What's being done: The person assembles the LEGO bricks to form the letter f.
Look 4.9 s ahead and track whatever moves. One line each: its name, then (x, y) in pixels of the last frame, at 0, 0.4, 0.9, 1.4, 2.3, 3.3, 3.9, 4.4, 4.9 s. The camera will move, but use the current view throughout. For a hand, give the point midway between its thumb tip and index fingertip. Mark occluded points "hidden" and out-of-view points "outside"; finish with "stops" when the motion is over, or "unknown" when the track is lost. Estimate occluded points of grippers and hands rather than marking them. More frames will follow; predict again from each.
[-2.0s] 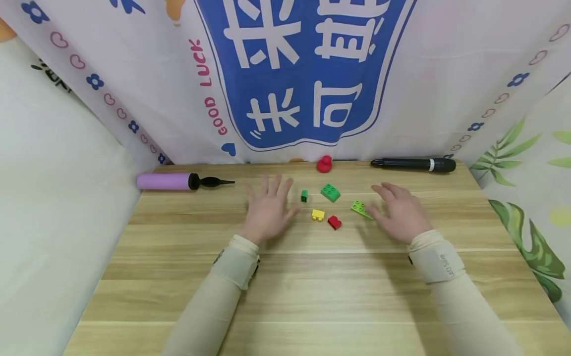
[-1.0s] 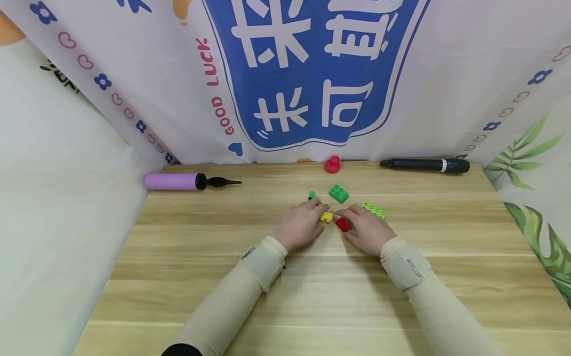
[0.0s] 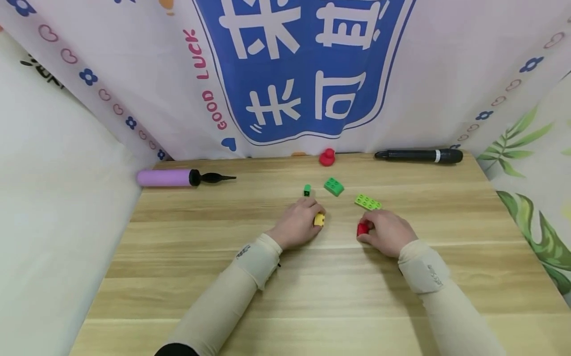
small red LEGO brick: (362, 228) (389, 231) (406, 207) (418, 190) (387, 191) (380, 194) (335, 204) (321, 215) (320, 218)
right hand: (351, 233) (377, 233) (392, 207) (408, 189) (377, 191) (371, 194) (326, 205) (313, 218) (311, 219)

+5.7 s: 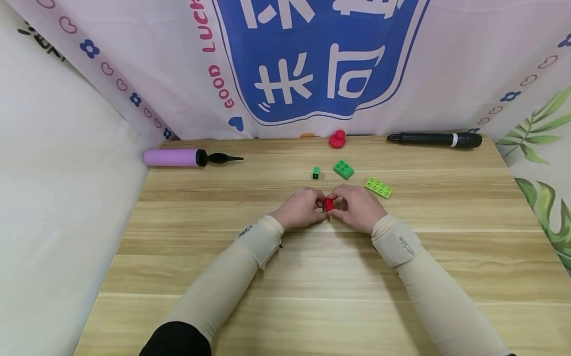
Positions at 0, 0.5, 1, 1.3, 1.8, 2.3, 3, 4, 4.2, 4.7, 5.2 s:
long lime green LEGO plate: (378, 188) (378, 188) (378, 188) (378, 188) (378, 188) (378, 188) (379, 185) (353, 194) (341, 195) (334, 204) (335, 200)
right hand: (320, 206) (319, 206) (320, 206) (319, 206) (320, 207) (331, 202) (370, 182) (344, 193) (332, 196) (328, 204) (330, 200)

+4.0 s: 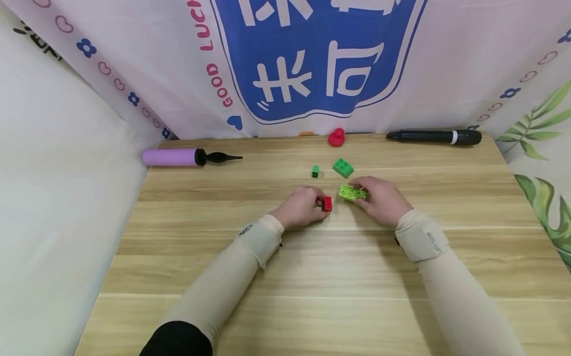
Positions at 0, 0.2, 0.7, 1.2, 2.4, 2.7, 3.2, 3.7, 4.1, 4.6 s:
long lime green LEGO plate: (352, 193) (340, 194) (334, 203) (335, 199) (332, 203) (333, 202) (342, 197) (336, 198) stops
right hand: (344, 191) (332, 194) (327, 203) (329, 199) (325, 204) (326, 202) (333, 197) (330, 199) stops

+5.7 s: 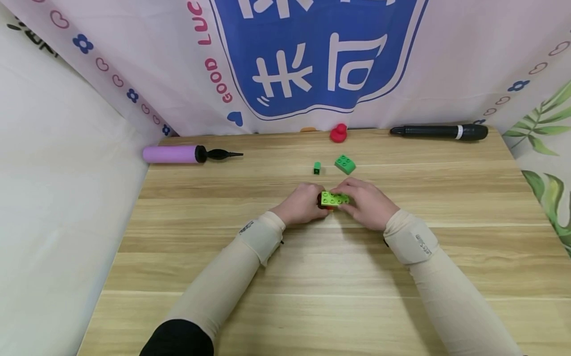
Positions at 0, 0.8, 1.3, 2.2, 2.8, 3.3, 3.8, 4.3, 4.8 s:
small green LEGO brick: (317, 168) (317, 168) (317, 168) (317, 168) (317, 168) (317, 170) (317, 180) (310, 188) (313, 195)
left hand: (319, 205) (320, 206) (320, 206) (314, 202) (304, 163) (312, 164) (313, 174) (307, 191) (309, 196)

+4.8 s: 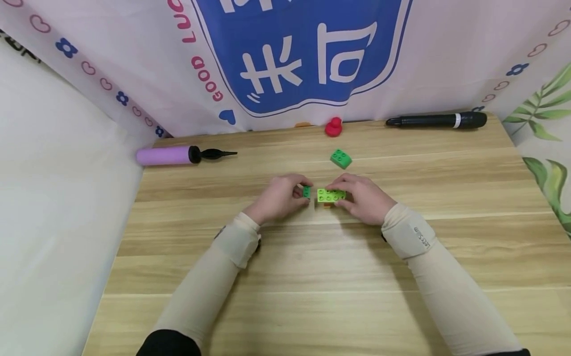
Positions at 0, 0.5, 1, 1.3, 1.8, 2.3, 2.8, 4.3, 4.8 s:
small green LEGO brick: (307, 192) (321, 192) (321, 192) (321, 193) (325, 191) stops
left hand: (303, 193) (317, 193) (316, 195) (316, 195) (321, 191) stops

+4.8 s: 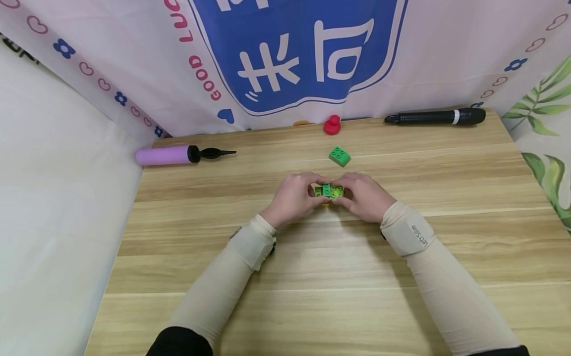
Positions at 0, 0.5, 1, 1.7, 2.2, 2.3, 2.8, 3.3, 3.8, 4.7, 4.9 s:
right hand: (324, 192) (324, 192) (323, 192) (323, 192) (323, 192) (323, 192) (323, 192) (323, 192) (322, 192) (325, 185) (330, 170)

